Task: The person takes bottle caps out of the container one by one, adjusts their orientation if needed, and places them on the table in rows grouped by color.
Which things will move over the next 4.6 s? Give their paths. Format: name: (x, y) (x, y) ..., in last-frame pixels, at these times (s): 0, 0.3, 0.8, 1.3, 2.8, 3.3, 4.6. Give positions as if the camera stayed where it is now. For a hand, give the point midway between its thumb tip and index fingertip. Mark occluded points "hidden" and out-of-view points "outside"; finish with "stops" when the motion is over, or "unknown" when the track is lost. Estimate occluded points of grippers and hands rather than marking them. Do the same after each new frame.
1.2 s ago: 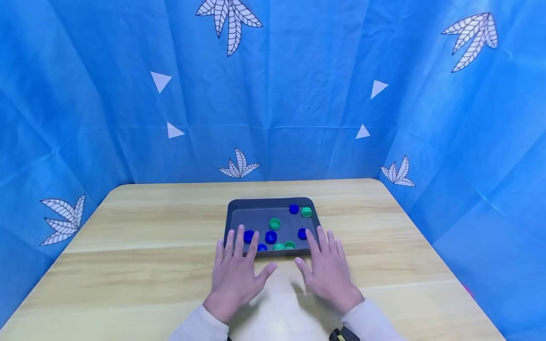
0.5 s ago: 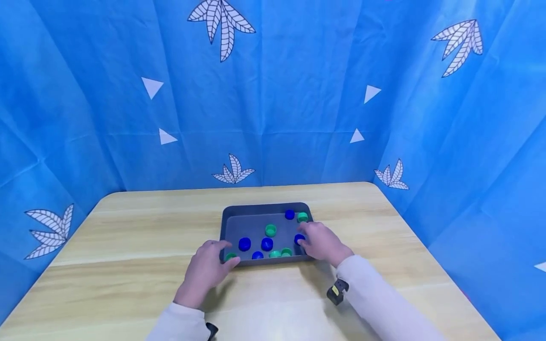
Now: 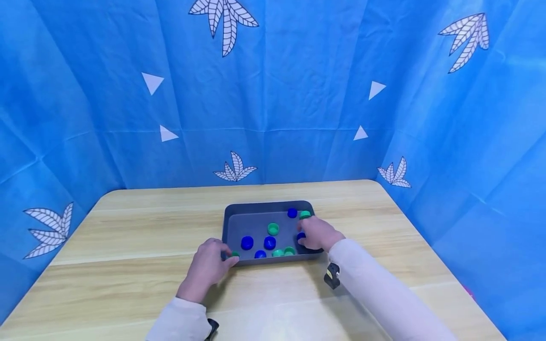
blue bottle cap: (301, 238) (302, 238) (300, 235) (301, 231) (303, 235) (308, 241) (311, 262)
right hand: (295, 238) (296, 239) (294, 236) (295, 234) (297, 237) (301, 243) (306, 266)

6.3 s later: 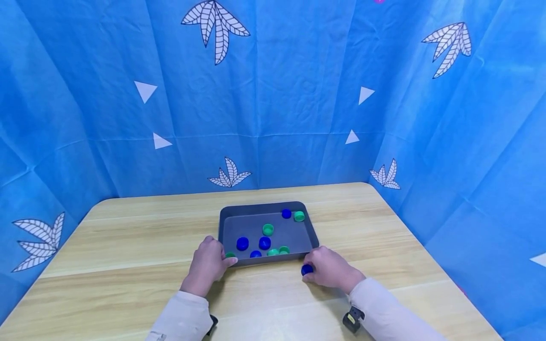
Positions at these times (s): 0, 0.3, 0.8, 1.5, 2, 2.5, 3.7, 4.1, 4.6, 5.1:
blue bottle cap: (264, 243) (264, 243) (264, 243) (263, 242) (267, 239) (272, 237) (280, 240) (283, 242) (286, 243) (287, 246)
right hand: (300, 276) (300, 274) (278, 252) (255, 246) (261, 241) (265, 240) (273, 242) (276, 244) (279, 245) (280, 249)

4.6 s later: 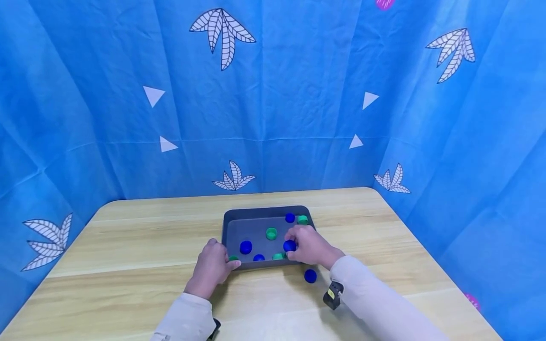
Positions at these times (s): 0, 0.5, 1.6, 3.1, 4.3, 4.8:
blue bottle cap: (289, 246) (290, 250) (293, 259) (292, 272) stops
right hand: (282, 249) (283, 253) (287, 265) (286, 279) (287, 286) (286, 285)

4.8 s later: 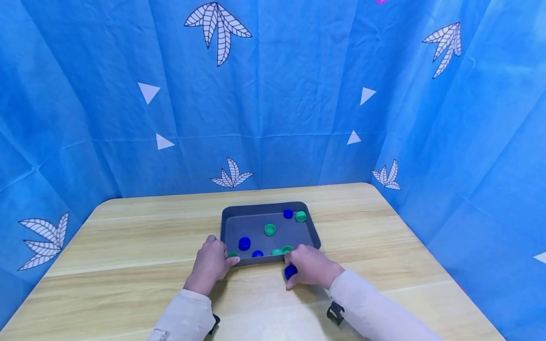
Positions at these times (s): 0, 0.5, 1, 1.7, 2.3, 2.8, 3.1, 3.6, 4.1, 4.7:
blue bottle cap: (258, 254) (258, 254) (258, 254) (256, 250) (254, 248) (254, 244) (256, 242) (260, 240) (263, 239) (270, 238)
right hand: (285, 281) (278, 259) (264, 246) (250, 256) (250, 254) (249, 248) (250, 246) (253, 244) (258, 242) (264, 241)

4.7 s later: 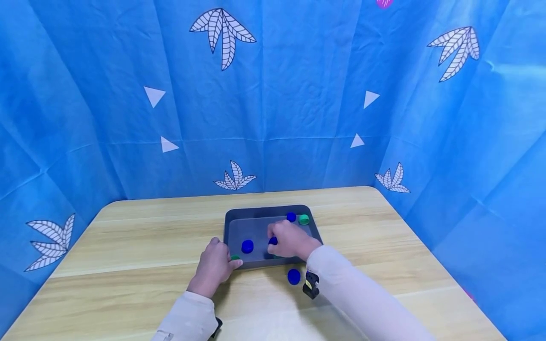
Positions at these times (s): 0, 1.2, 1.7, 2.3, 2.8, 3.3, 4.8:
blue bottle cap: (273, 242) (287, 242) (294, 245) (304, 248) (310, 250) (319, 252) (327, 264)
right hand: (267, 244) (280, 245) (288, 248) (298, 252) (305, 254) (313, 256) (322, 268)

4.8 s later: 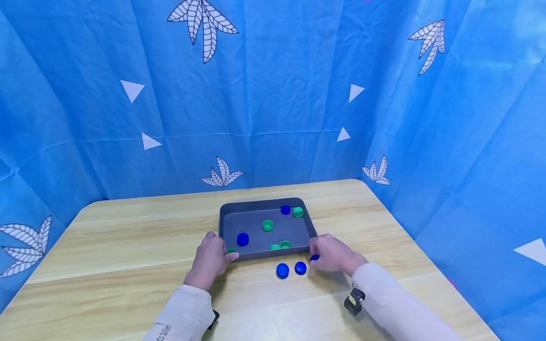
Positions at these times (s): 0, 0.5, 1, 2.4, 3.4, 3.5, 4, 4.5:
right hand: (310, 262) (310, 264) (309, 264) (253, 238) (245, 247) (243, 243) (243, 238) (252, 243)

